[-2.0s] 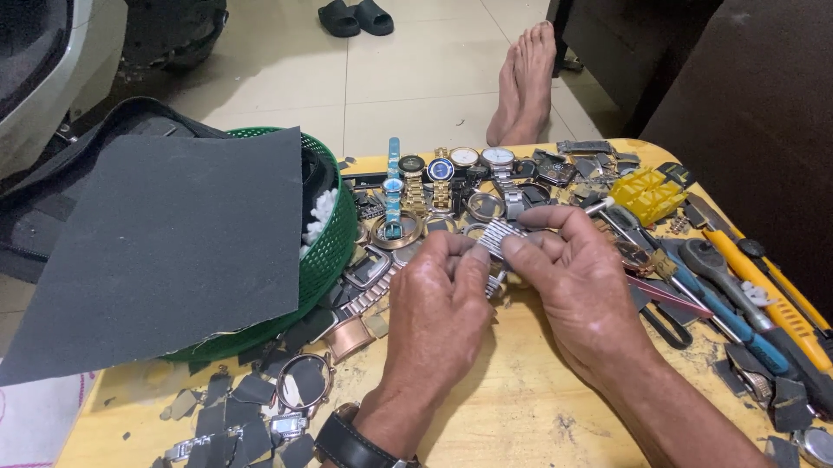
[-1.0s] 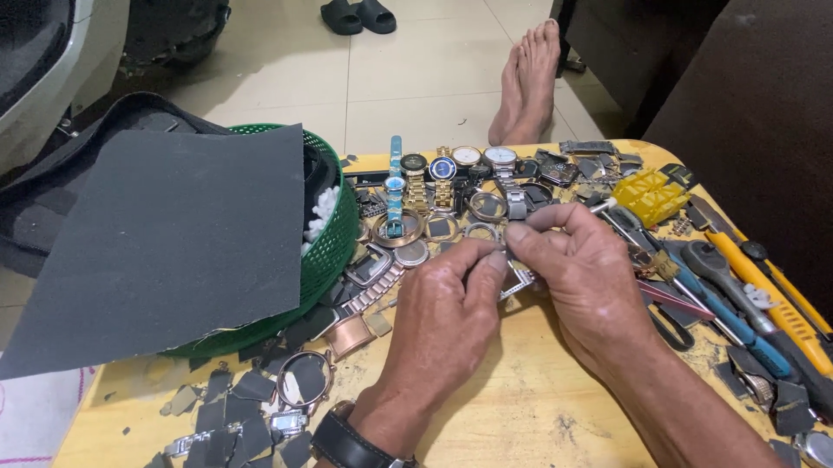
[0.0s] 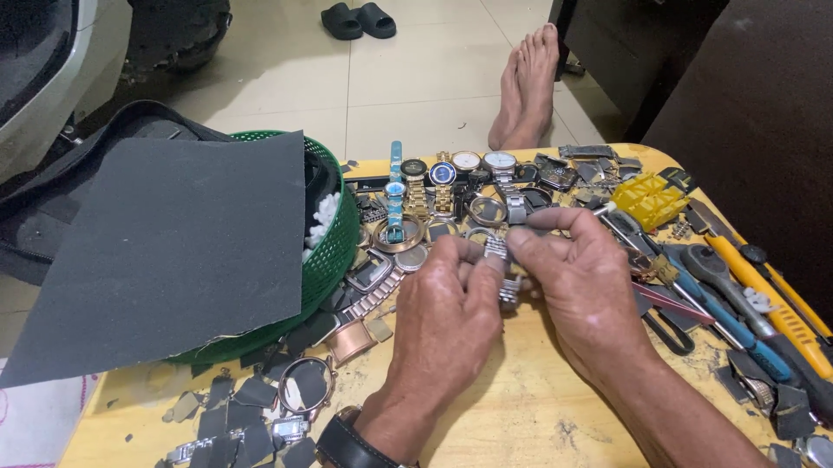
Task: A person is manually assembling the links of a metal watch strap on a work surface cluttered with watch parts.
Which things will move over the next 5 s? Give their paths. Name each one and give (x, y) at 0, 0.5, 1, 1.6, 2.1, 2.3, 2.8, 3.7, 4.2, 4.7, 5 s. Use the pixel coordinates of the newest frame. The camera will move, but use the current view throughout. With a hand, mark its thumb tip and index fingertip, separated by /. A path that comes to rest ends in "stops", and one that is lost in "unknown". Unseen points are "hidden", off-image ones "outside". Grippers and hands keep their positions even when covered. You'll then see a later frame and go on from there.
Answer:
silver rectangular watch case with link strap: (502, 266) (494, 252) (494, 257) (494, 256) (490, 252) (511, 264) (498, 265) (501, 257) (489, 248) (504, 262) (502, 265)
left hand: (495, 268)/(492, 260) (486, 264)/(486, 249) (484, 250)/(472, 230) (483, 266)/(485, 234) (487, 265)/(475, 224) (499, 261)/(494, 237) (503, 265)/(499, 260) (493, 267)/(493, 249) (481, 259)/(480, 240) (495, 270)/(496, 253) (492, 271)/(494, 253)
right hand: (519, 243)/(526, 216) (509, 262)/(511, 225) (519, 254)/(514, 238) (512, 261)/(511, 229) (511, 262)/(514, 231) (531, 239)/(526, 226) (524, 250)/(517, 237) (524, 241)/(530, 221) (500, 255)/(513, 221) (526, 234)/(533, 219) (518, 236)/(525, 220)

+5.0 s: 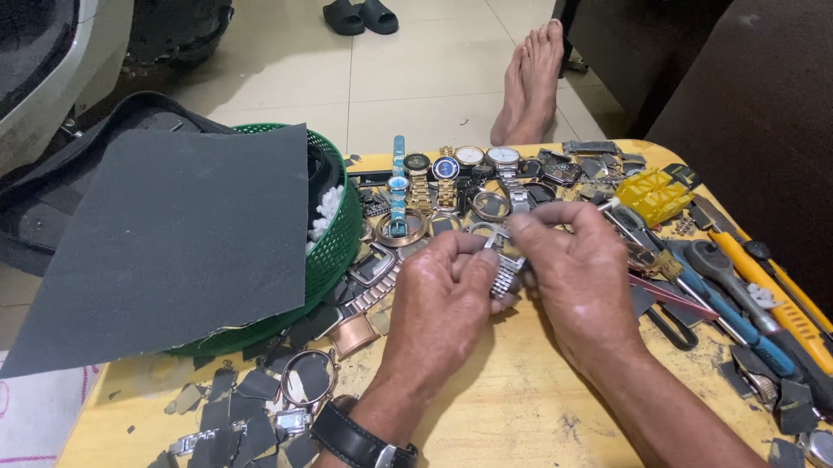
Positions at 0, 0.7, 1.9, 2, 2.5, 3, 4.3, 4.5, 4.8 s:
silver rectangular watch case with link strap: (502, 257) (516, 273) (502, 232) (507, 249) (500, 230) (514, 271) (514, 261) (518, 267) (519, 267)
left hand: (492, 263)/(495, 246) (493, 264)/(508, 268) (497, 259)/(488, 230) (504, 262)/(513, 245) (500, 257)/(481, 223) (505, 240)/(516, 259) (503, 252)/(501, 245) (508, 254)/(506, 252) (507, 254)/(508, 252)
right hand: (519, 228)/(526, 212) (524, 239)/(524, 224) (514, 251)/(526, 217) (526, 232)/(531, 215) (512, 242)/(523, 214) (527, 250)/(517, 240) (528, 254)/(534, 222) (528, 244)/(533, 220) (530, 242)/(533, 223)

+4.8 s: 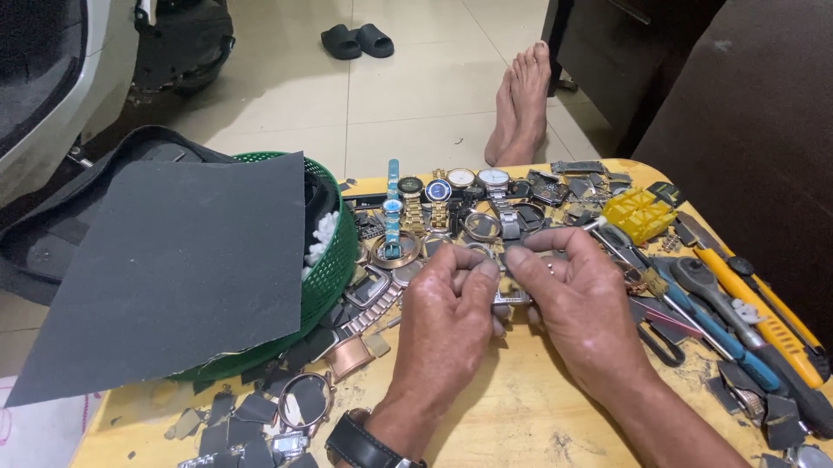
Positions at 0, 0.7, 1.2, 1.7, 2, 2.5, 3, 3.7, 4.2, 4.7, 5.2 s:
silver rectangular watch case with link strap: (508, 286) (523, 285) (505, 271) (519, 297) (521, 301) (518, 280) (522, 283) (520, 298) (508, 282) (515, 285) (517, 298)
small dark sandpaper piece: hidden (527, 243) (534, 241) (513, 258) (511, 261) (535, 240) (543, 245) (511, 256) stops
left hand: (496, 274)/(497, 272) (507, 281)/(505, 274) (486, 270)/(490, 258) (505, 286)/(516, 286) (505, 289)/(509, 281) (506, 285)/(510, 301) (508, 285)/(519, 292) (507, 289)/(520, 289) (493, 278)/(508, 277) (497, 279)/(511, 289) (503, 285)/(514, 299)
right hand: (518, 262)/(521, 243) (531, 248)/(531, 232) (533, 273)/(540, 246) (530, 262)/(534, 246) (530, 267)/(531, 257) (534, 264)/(544, 237) (537, 258)/(547, 240) (526, 256)/(534, 242) (530, 275)/(520, 248) (534, 262)/(535, 249) (528, 271)/(525, 255)

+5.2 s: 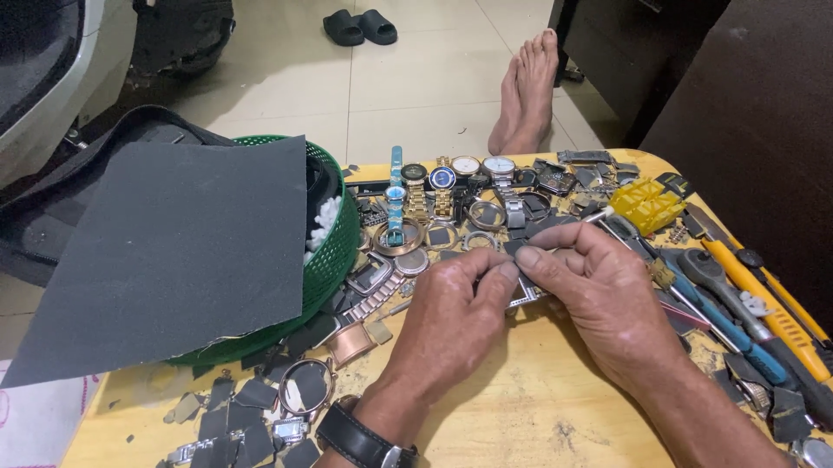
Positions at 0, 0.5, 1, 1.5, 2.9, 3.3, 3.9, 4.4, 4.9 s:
small dark sandpaper piece: (515, 247) (515, 246) (516, 247) (515, 247) (515, 250) (517, 250) (543, 231) (533, 241) (534, 237)
left hand: (510, 274)/(520, 289) (506, 273)/(517, 278) (505, 274)/(517, 285) (503, 271)/(515, 284) (511, 273)/(521, 289) (512, 277)/(521, 298) (513, 272)/(517, 290) (505, 267)/(511, 288) (505, 271)/(508, 263)
right hand: (535, 261)/(532, 245) (530, 271)/(532, 246) (533, 265)/(528, 235) (530, 270)/(532, 240) (532, 255)/(536, 246) (536, 253)/(538, 239) (541, 254)/(543, 241) (536, 263)/(543, 231) (534, 259)/(540, 233)

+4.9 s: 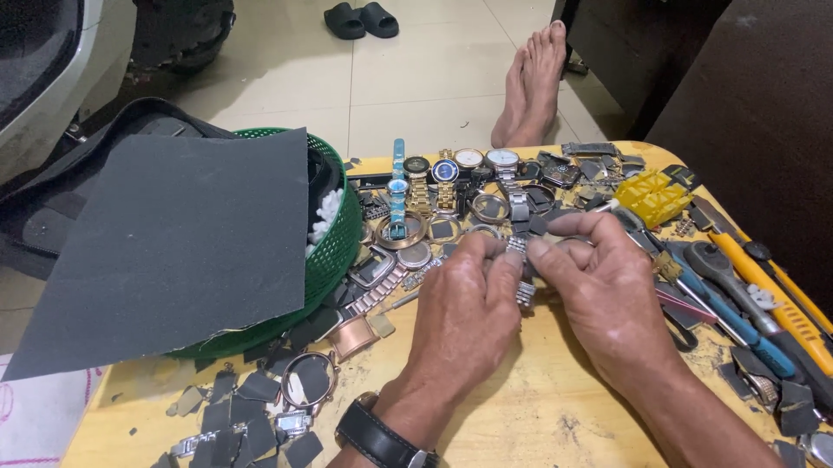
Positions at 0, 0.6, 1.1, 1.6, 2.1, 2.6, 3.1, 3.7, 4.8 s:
silver rectangular watch case with link strap: (522, 269) (523, 262) (546, 269) (533, 250) (539, 274) (522, 262) stops
small dark sandpaper piece: (540, 229) (544, 228) (543, 225) (521, 236) (534, 231) (522, 238) (541, 229) (539, 237) (522, 238)
left hand: (511, 263)/(514, 255) (512, 259)/(520, 265) (541, 280)/(541, 251) (511, 271)/(530, 267) (517, 283)/(537, 272) (508, 279)/(525, 261) (506, 269)/(521, 260) (507, 270)/(525, 264) (498, 251)/(500, 239)
right hand: (540, 251)/(546, 225) (541, 252)/(554, 222) (557, 228)/(564, 216) (537, 252)/(552, 219) (551, 227)/(560, 218) (535, 248)/(547, 224) (543, 243)/(552, 218) (543, 248)/(554, 226) (535, 267)/(534, 226)

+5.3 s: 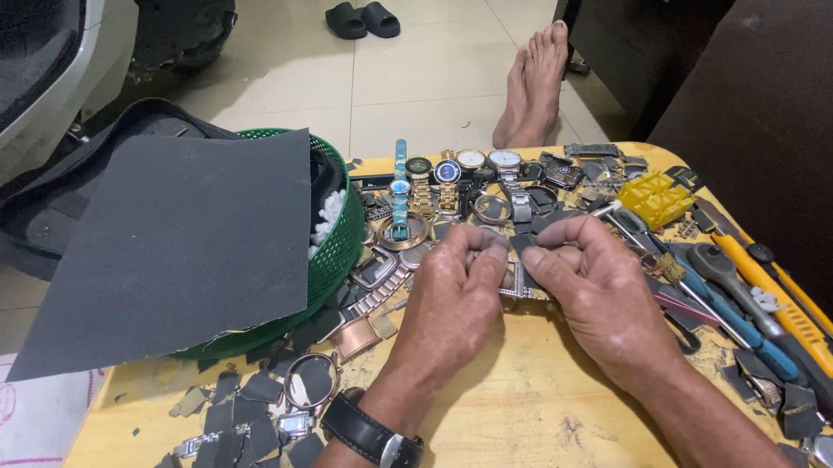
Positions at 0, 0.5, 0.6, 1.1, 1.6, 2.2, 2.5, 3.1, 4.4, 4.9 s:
silver rectangular watch case with link strap: (514, 277) (527, 275) (518, 272) (525, 272) (518, 271) (515, 259) (522, 261) (520, 259) (514, 268) (517, 271)
small dark sandpaper piece: (522, 242) (524, 242) (526, 242) (530, 248) (527, 245) (520, 254) (543, 252) (529, 241) stops
left hand: (500, 255)/(510, 253) (516, 267)/(522, 258) (512, 263)/(517, 255) (510, 260)/(516, 257) (507, 261)/(514, 255) (504, 249)/(510, 237) (509, 261)/(517, 245) stops
right hand: (534, 262)/(535, 243) (540, 248)/(544, 224) (542, 257)/(545, 228) (553, 244)/(551, 238) (541, 262)/(546, 232) (532, 258)/(512, 234) (550, 253)/(545, 223) (542, 266)/(546, 226) (537, 269)/(523, 237) (537, 269)/(539, 232)

